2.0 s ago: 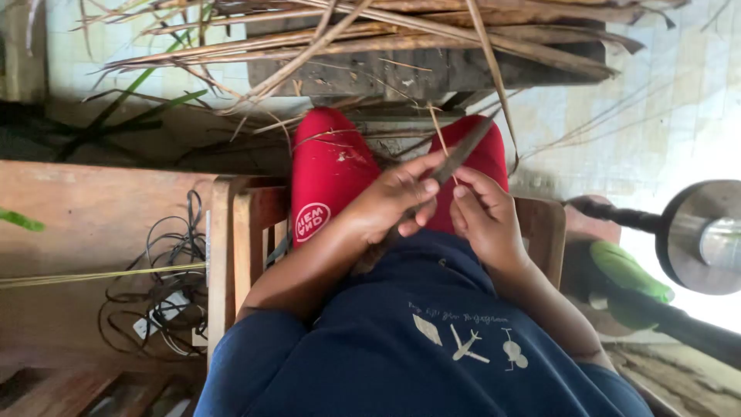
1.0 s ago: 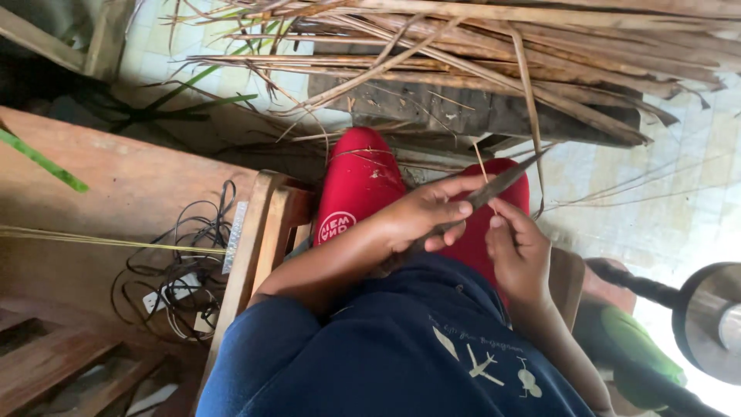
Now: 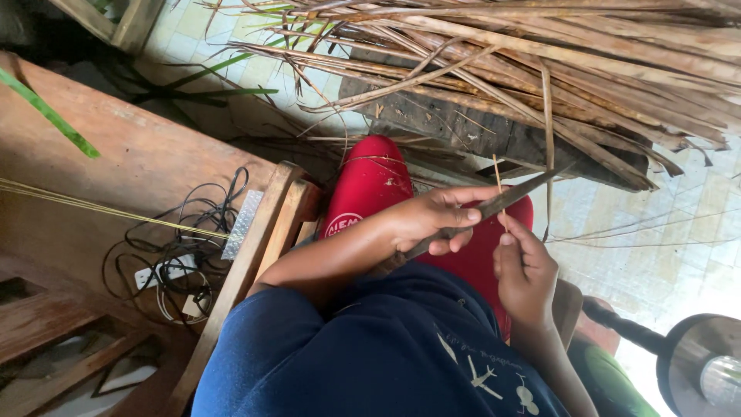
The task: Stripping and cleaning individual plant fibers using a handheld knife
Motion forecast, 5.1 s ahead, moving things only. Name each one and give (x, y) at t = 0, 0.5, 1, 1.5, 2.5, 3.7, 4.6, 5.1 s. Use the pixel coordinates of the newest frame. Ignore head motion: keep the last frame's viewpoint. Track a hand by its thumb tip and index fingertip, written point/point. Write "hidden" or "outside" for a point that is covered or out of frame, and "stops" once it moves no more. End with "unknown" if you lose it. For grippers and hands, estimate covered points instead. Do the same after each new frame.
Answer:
long pointed metal knife: (475, 215) (446, 173) (473, 213) (475, 229) (441, 175) (461, 208) (450, 195) (440, 183)
thin palm leaf rib: (502, 206) (511, 198) (499, 191) (501, 196) (495, 212) (492, 202) (505, 204) (484, 194)
left hand: (476, 216)/(501, 190) (452, 168)/(467, 128) (477, 216)/(500, 189) (474, 234)/(502, 204) (449, 166)/(468, 134) (463, 210)/(484, 184) (455, 199)/(480, 163) (446, 179)/(463, 151)
right hand: (507, 237)/(501, 216) (515, 229)/(511, 207) (504, 220)/(501, 213) (503, 221)/(501, 220) (497, 237)/(490, 228) (497, 225)/(499, 219) (508, 227)/(499, 224) (496, 227)/(488, 222)

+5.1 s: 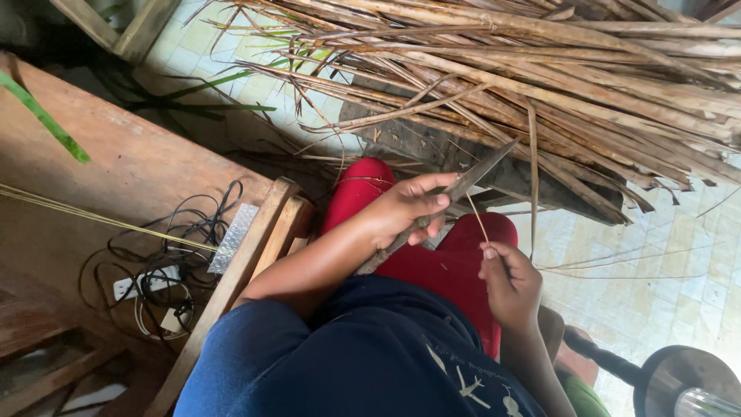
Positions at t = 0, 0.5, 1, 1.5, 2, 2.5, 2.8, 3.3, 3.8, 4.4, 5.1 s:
long pointed metal knife: (438, 205) (472, 250) (448, 202) (445, 192) (452, 235) (445, 202) (456, 221) (450, 231) (442, 222) (444, 227) (450, 226)
thin palm leaf rib: (478, 218) (489, 219) (474, 227) (470, 231) (473, 230) (471, 230) (474, 227) (474, 242) (473, 230) (474, 230) (468, 232)
left hand: (444, 202)/(461, 177) (473, 252)/(501, 230) (446, 203)/(465, 181) (444, 197)/(457, 173) (458, 235)/(479, 212) (447, 202)/(465, 179) (454, 222)/(473, 199) (451, 231)/(476, 203) (442, 221)/(464, 190) (447, 225)/(465, 200) (452, 224)/(472, 211)
right hand: (489, 249)/(481, 245) (491, 247)/(482, 228) (485, 260)/(476, 253) (479, 259)/(470, 252) (481, 259)/(470, 254) (480, 259)/(472, 252) (477, 236)/(461, 233) (477, 242)/(461, 242) (475, 239)/(462, 237) (475, 238)/(462, 233) (471, 248)/(455, 239)

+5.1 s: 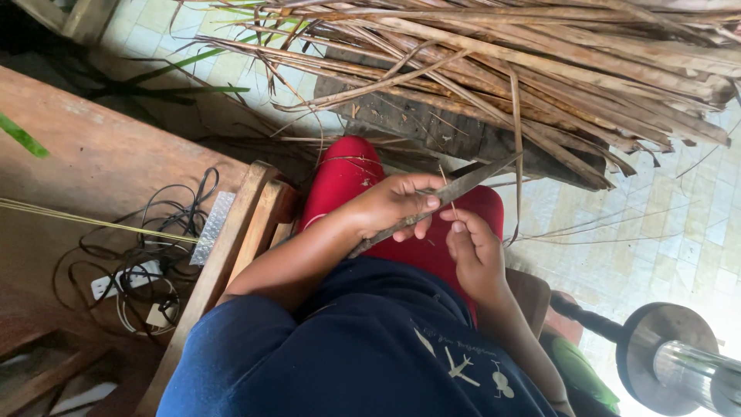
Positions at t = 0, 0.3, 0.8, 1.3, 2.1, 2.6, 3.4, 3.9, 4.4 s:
long pointed metal knife: (435, 203) (397, 169) (439, 215) (414, 155) (474, 221) (463, 222) (455, 210) (454, 227) (441, 206)
thin palm leaf rib: (454, 208) (459, 202) (459, 191) (450, 194) (578, 185) (466, 103) (406, 95) (420, 129) (432, 139)
left hand: (437, 201)/(457, 186) (404, 157)/(417, 136) (448, 211)/(470, 191) (418, 152)/(430, 128) (462, 227)/(479, 203) (462, 228)/(481, 188) (453, 213)/(470, 185) (456, 224)/(478, 197) (445, 202)/(465, 171)
right hand: (457, 224)/(441, 216) (465, 230)/(449, 221) (468, 222)/(456, 218) (470, 245)/(464, 241) (536, 201)/(573, 192) (489, 208)/(481, 211) (475, 223)/(469, 221) (488, 235)/(487, 240) (491, 250)/(492, 252)

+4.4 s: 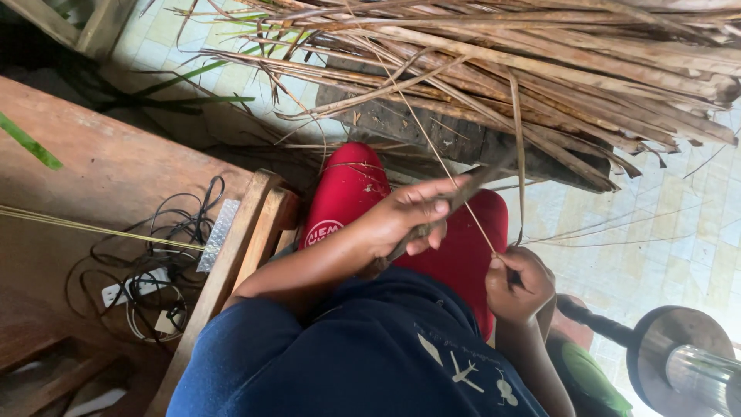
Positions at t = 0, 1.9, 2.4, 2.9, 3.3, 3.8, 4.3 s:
long pointed metal knife: (440, 213) (363, 133) (242, 88) (455, 222) (468, 236) (472, 246) (461, 230)
thin palm leaf rib: (431, 146) hidden hidden (522, 191) (463, 157) (486, 129) (469, 134)
left hand: (443, 209)/(463, 178) (365, 113)/(376, 96) (231, 50)/(231, 22) (462, 215)/(474, 184) (475, 235)/(490, 213) (473, 244)/(494, 221) (463, 231)/(486, 207)

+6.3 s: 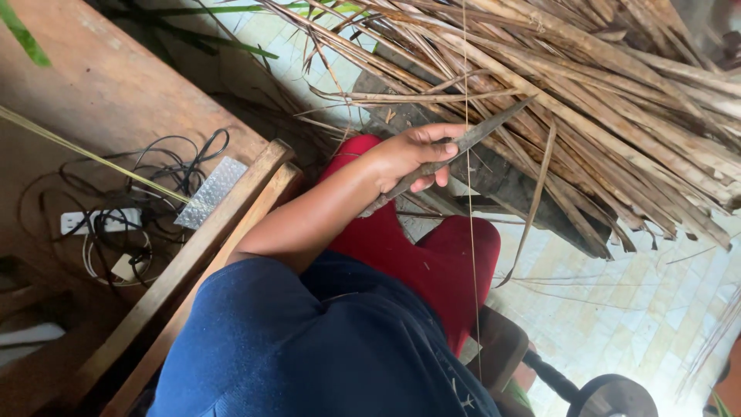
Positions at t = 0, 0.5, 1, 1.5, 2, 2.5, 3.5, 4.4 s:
long pointed metal knife: (447, 155) (418, 116) (396, 96) (471, 259) (479, 268) (473, 261) (459, 234) (459, 236)
thin palm leaf rib: hidden hidden (697, 416) (604, 176) (547, 162) (523, 166) (490, 167) (482, 159)
left hand: (454, 150)/(470, 128) (429, 103)/(442, 77) (406, 81)/(413, 54) (476, 260)/(505, 232) (479, 270)/(511, 248) (480, 260)/(511, 237) (468, 236)/(493, 212) (464, 238)/(489, 213)

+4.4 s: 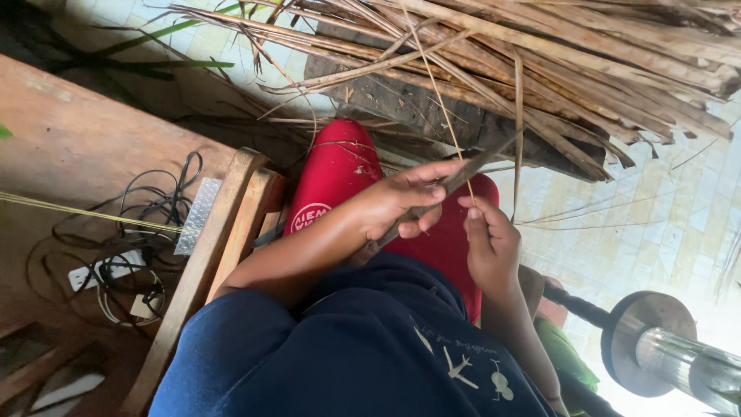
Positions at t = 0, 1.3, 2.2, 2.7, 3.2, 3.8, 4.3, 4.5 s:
long pointed metal knife: (438, 193) (447, 205) (432, 195) (425, 184) (418, 173) (429, 189) (437, 196) (427, 178)
thin palm leaf rib: (442, 107) (456, 96) (446, 96) (435, 97) (434, 110) (452, 126) (458, 119) (446, 123)
left hand: (442, 194)/(463, 162) (451, 201)/(471, 167) (440, 188)/(462, 153) (432, 181)/(451, 144) (426, 173)/(444, 136) (436, 187)/(456, 150) (440, 195)/(460, 160) (435, 180)/(453, 143)
right hand: (474, 210)/(460, 199) (479, 207)/(464, 205) (472, 209)/(455, 206) (472, 211)/(455, 205) (465, 216)/(448, 214) (462, 224)/(450, 218) (470, 221)/(457, 219) (470, 226)/(458, 223)

